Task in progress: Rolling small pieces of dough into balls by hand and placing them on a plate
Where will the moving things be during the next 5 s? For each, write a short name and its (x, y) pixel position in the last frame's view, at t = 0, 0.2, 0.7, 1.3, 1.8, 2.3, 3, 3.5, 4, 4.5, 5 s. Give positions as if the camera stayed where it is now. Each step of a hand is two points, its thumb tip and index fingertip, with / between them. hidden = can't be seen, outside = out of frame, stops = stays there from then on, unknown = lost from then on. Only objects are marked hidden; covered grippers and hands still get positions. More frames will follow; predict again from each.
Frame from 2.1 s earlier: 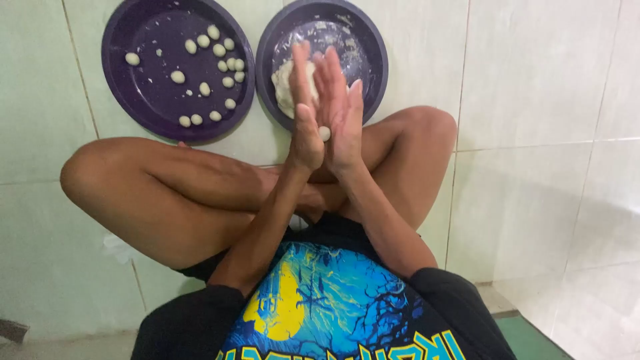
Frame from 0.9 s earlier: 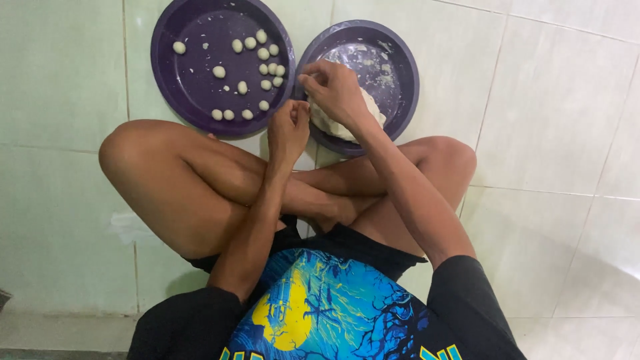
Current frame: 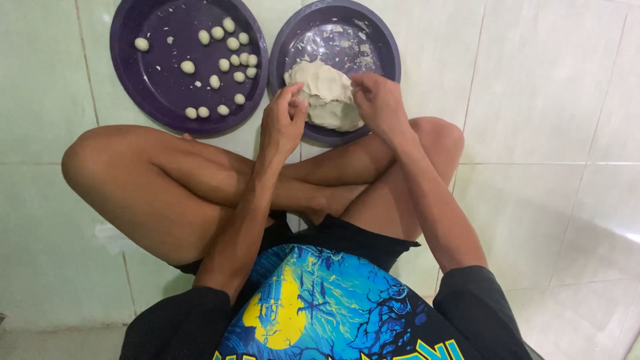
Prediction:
left hand: (303, 105)/(302, 86) (329, 112)/(326, 81) (337, 123)/(349, 85) (345, 122)/(343, 74) (341, 123)/(345, 77) (316, 102)/(320, 76) (313, 97)/(317, 77) (315, 97)/(318, 77) (343, 114)/(335, 71) (321, 93)/(323, 88) (319, 98)/(320, 73)
right hand: (360, 93)/(353, 78) (355, 115)/(362, 92) (364, 122)/(362, 110) (358, 117)/(357, 94) (386, 86)/(381, 77) (361, 79)/(369, 106) (352, 100)/(347, 76) (351, 74)/(341, 94) (344, 86)/(346, 94) (355, 103)/(349, 92) (359, 96)/(355, 92)

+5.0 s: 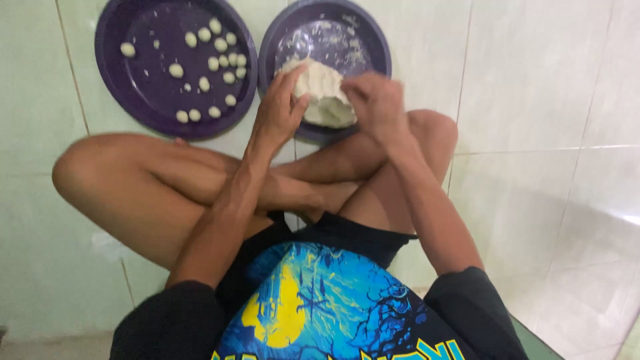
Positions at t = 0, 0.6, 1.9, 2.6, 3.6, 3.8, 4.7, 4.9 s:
small white dough ball: hidden (321, 90) (319, 86) (319, 87) (318, 92) (315, 89) (313, 103) hidden
left hand: (307, 93)/(307, 68) (323, 97)/(322, 69) (316, 90)/(319, 74) (319, 95)/(319, 84) (322, 99)/(321, 85) (318, 96)/(320, 83) (298, 76)/(301, 53) (340, 99)/(333, 58)
right hand: (347, 90)/(343, 87) (341, 82)/(336, 71) (320, 95)/(325, 77) (320, 88)/(321, 76) (327, 88)/(320, 88) (326, 86)/(317, 81) (322, 99)/(311, 65) (331, 79)/(312, 58)

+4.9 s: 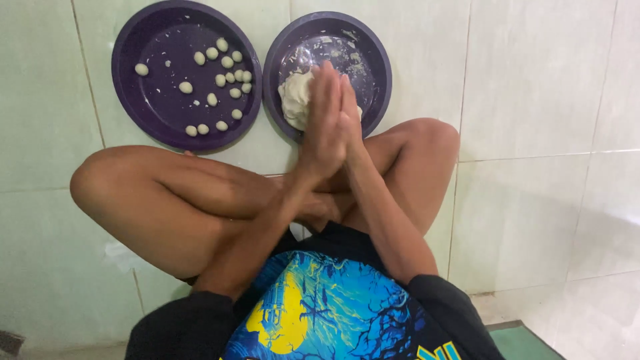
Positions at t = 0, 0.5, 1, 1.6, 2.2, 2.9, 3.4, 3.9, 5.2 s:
left hand: (342, 113)/(335, 73) (303, 92)/(306, 41) (327, 103)/(316, 53) (335, 114)/(326, 72) (334, 102)/(319, 41) (333, 110)/(329, 46) (322, 97)/(316, 28) (321, 101)/(313, 38) (329, 99)/(305, 45)
right hand: (335, 92)/(316, 72) (349, 84)/(340, 57) (353, 109)/(350, 64) (343, 98)/(334, 73) (327, 106)/(322, 79) (334, 101)/(331, 73) (319, 112)/(320, 82) (357, 95)/(334, 59) (346, 105)/(341, 59)

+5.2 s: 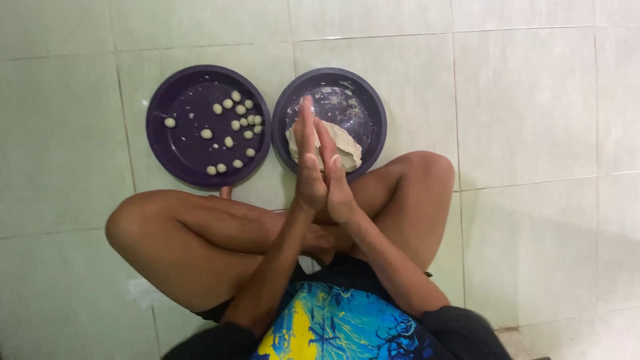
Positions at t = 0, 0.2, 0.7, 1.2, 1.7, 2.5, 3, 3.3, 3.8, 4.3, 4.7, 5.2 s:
small white dough ball: hidden hidden hidden (329, 179) hidden hidden hidden hidden (328, 181) (324, 179) (321, 177) (331, 154)
left hand: (327, 145)/(305, 104) (328, 174)/(326, 118) (330, 155)/(315, 117) (312, 166)/(299, 104) (329, 176)/(315, 116) (322, 170)/(311, 112) (313, 156)/(300, 107) (312, 151)/(299, 105) (304, 163)/(304, 109) (306, 151)/(298, 104) (289, 148)/(280, 103) (275, 133)/(285, 126)
right hand: (341, 149)/(336, 113) (359, 136)/(345, 97) (353, 148)/(335, 103) (351, 152)/(336, 120) (356, 155)/(341, 115) (343, 150)/(337, 117) (345, 158)/(325, 125) (341, 168)/(320, 134) (352, 139)/(334, 100) (334, 161)/(317, 134) (339, 153)/(314, 131) (325, 139)/(324, 142)

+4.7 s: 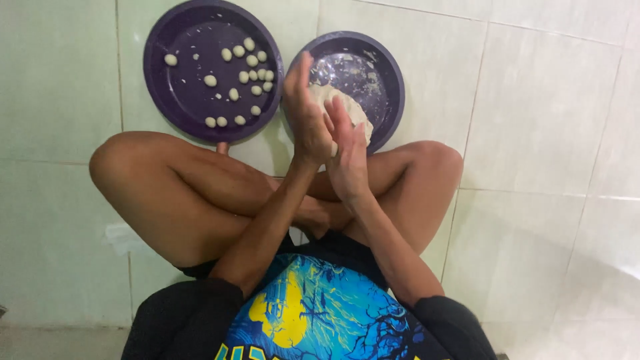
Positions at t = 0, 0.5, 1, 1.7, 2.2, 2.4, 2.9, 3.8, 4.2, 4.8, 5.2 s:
small white dough ball: (333, 149) (342, 125) (325, 108) (254, 96) stops
small white dough ball: hidden hidden hidden hidden hidden hidden (365, 121) (369, 115) (364, 116) (354, 112) hidden
left hand: (313, 112)/(309, 58) (296, 93)/(306, 86) (321, 115)/(323, 106) (307, 121)/(310, 120) (334, 137)/(333, 107) (340, 140)/(337, 111) (336, 136)/(334, 108) (324, 127)/(322, 106) (303, 136)/(304, 107) (356, 95)/(349, 69) (340, 99)/(355, 76)
right hand: (361, 126)/(336, 97) (344, 108)/(340, 111) (326, 108)/(327, 99) (333, 91)/(327, 81) (351, 137)/(353, 120) (353, 133)/(353, 124) (361, 129)/(357, 115) (367, 115)/(370, 103) (374, 106)/(366, 100) (344, 118)/(338, 118) (354, 98)/(354, 87)

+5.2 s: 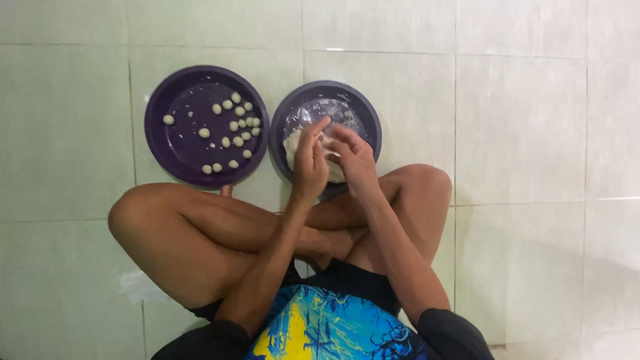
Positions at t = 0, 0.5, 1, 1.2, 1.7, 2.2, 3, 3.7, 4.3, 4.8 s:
small white dough ball: hidden hidden hidden hidden hidden hidden (334, 177) (326, 187) (341, 179) hidden
left hand: (318, 140)/(328, 118) (342, 146)/(327, 118) (344, 164)/(332, 128) (329, 153)/(319, 114) (343, 164)/(336, 115) (336, 157)/(325, 109) (317, 158)/(314, 103) (325, 162)/(298, 119) (330, 171)/(318, 122) (313, 158)/(304, 110)
right hand: (330, 137)/(330, 128) (356, 134)/(341, 115) (353, 144)/(342, 118) (341, 145)/(329, 123) (328, 161)/(326, 137) (364, 145)/(350, 115) (354, 143)/(336, 112) (332, 159)/(336, 129) (343, 157)/(340, 124) (345, 159)/(334, 124)

